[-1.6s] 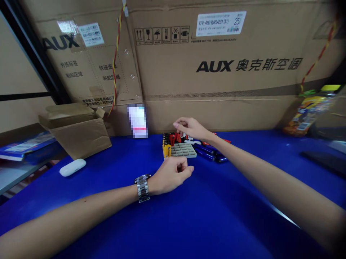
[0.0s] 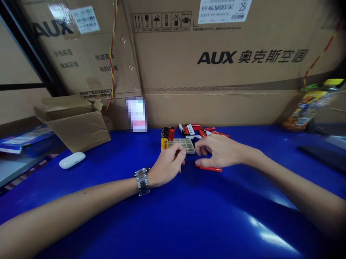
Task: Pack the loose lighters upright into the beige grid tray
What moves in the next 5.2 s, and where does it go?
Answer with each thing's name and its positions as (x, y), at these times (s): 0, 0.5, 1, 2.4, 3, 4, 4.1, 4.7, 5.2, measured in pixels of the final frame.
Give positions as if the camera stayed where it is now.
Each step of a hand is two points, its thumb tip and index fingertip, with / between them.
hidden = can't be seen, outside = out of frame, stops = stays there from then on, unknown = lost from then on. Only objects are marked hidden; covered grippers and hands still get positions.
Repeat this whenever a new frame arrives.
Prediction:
red lighter: (209, 168) (186, 151) (178, 148) (173, 150) (173, 151) (178, 152) (180, 152) (177, 133) (171, 136)
left hand: (186, 151)/(184, 159) (189, 149)/(187, 157) (183, 151)/(179, 151) (186, 148)/(176, 159) (187, 149)/(175, 161) (190, 160)/(182, 160) (189, 162)/(187, 157) (186, 164)/(189, 164) (187, 166)/(190, 166)
right hand: (198, 163)/(203, 160) (186, 151)/(188, 149) (186, 160)/(185, 154) (187, 159)/(185, 157) (186, 159)/(184, 158) (185, 150)/(183, 152) (180, 152)/(181, 150) (179, 132)/(180, 130) (173, 135)/(170, 132)

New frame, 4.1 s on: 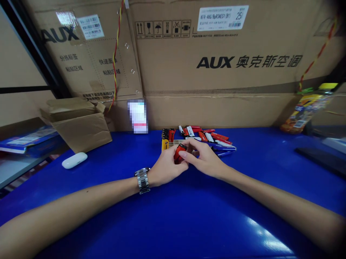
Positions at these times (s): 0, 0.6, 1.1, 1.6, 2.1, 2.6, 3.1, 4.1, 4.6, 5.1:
red lighter: (180, 153) (177, 134) (171, 137) stops
red lighter: hidden hidden hidden hidden (181, 122) (189, 142) (195, 145) (193, 147) (186, 130) (175, 135)
left hand: (188, 162)/(186, 157) (185, 164)/(189, 164) (186, 166)/(190, 166) (187, 168)/(190, 167) (186, 168)/(190, 168) (186, 168)/(189, 168) (186, 168)/(191, 168) (186, 169)/(190, 169) (189, 172)/(192, 173) (188, 174)/(192, 175)
right hand: (179, 153)/(180, 151) (179, 133)/(179, 131) (173, 136)/(170, 134) (180, 132)/(171, 131) (183, 126)/(183, 126) (189, 143)/(186, 144) (194, 136)/(194, 149) (193, 133)/(191, 153) (186, 129)/(184, 131) (184, 135)/(187, 133)

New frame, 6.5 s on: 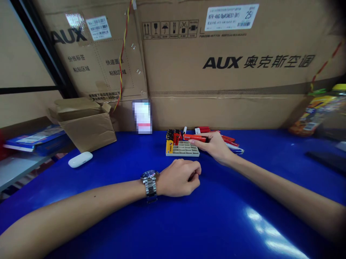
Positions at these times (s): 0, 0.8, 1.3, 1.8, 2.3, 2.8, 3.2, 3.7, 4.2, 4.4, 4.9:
red lighter: (196, 138) (206, 142) (208, 142) (207, 143) (200, 143) (187, 141) (177, 139) stops
left hand: (196, 177)/(199, 179) (197, 178)/(199, 180) (197, 177)/(200, 180) (197, 178)/(201, 180) (197, 179)/(200, 180) (197, 178)/(200, 180) (196, 178)/(200, 180) (196, 178)/(199, 180) (196, 172)/(201, 164) (195, 171)/(200, 164) (195, 171)/(197, 170)
right hand: (190, 141)/(189, 140) (208, 126)/(204, 145) (206, 130)/(206, 145) (203, 131)/(206, 146) (197, 131)/(195, 142) (182, 138)/(182, 136) (174, 136)/(177, 133) (182, 134)/(178, 127) (209, 128)/(207, 129) (207, 129)/(208, 130) (203, 130)/(209, 134)

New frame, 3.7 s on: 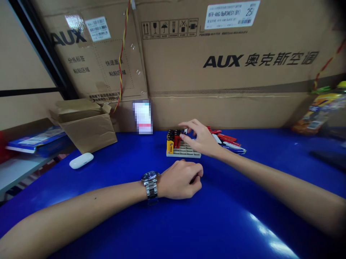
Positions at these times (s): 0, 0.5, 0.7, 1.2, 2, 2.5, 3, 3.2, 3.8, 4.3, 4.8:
red lighter: hidden (209, 133) (209, 133) (206, 128) (200, 142) (201, 141) (204, 138) (203, 138) (201, 136) (186, 140) (180, 141)
left hand: (197, 179)/(200, 181) (197, 173)/(202, 164) (196, 172)/(201, 164) (196, 172)/(198, 170) (197, 172)/(200, 169) (196, 172)/(199, 170) (197, 172)/(200, 169) (197, 172)/(200, 169) (197, 172)/(200, 169) (197, 172)/(199, 170) (197, 172)/(198, 172)
right hand: (183, 135)/(179, 128) (210, 128)/(208, 128) (208, 129)/(209, 130) (204, 130)/(210, 134) (193, 132)/(203, 145) (193, 131)/(204, 144) (191, 139)/(202, 145) (191, 139)/(201, 146) (191, 133)/(196, 143) (185, 138)/(183, 139) (183, 141)/(183, 148)

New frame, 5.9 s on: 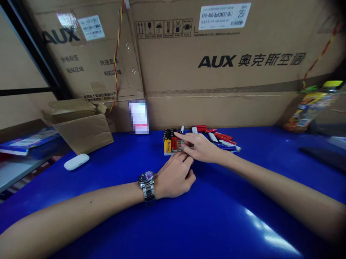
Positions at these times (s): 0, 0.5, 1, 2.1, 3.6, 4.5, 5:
red lighter: (224, 137) (223, 135) (216, 123) (194, 135) (200, 139) (176, 144) (175, 145)
left hand: (193, 170)/(196, 166) (192, 171)/(194, 169) (192, 171)/(194, 169) (193, 170)/(194, 169) (192, 170)/(194, 170) (194, 172)/(196, 173) (195, 172)/(196, 173)
right hand: (183, 145)/(173, 134) (219, 133)/(221, 135) (213, 122)/(217, 123) (186, 135)/(188, 136) (198, 127)/(197, 136) (180, 143)/(178, 138) (188, 134)/(181, 130)

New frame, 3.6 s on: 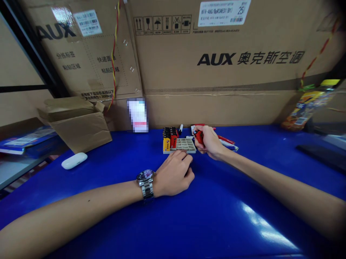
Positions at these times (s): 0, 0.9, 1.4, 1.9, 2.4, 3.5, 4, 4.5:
red lighter: (177, 132) (177, 132) (177, 132) (178, 131) (188, 119) (195, 140) (195, 138) (185, 126)
red lighter: (199, 137) (175, 142) stops
right hand: (196, 125)/(196, 135) (179, 141)/(177, 137) (187, 133)/(180, 128) (176, 131)/(177, 127) (185, 116)/(184, 119) (184, 133)/(194, 146) (190, 126)/(191, 141) (183, 124)/(185, 122)

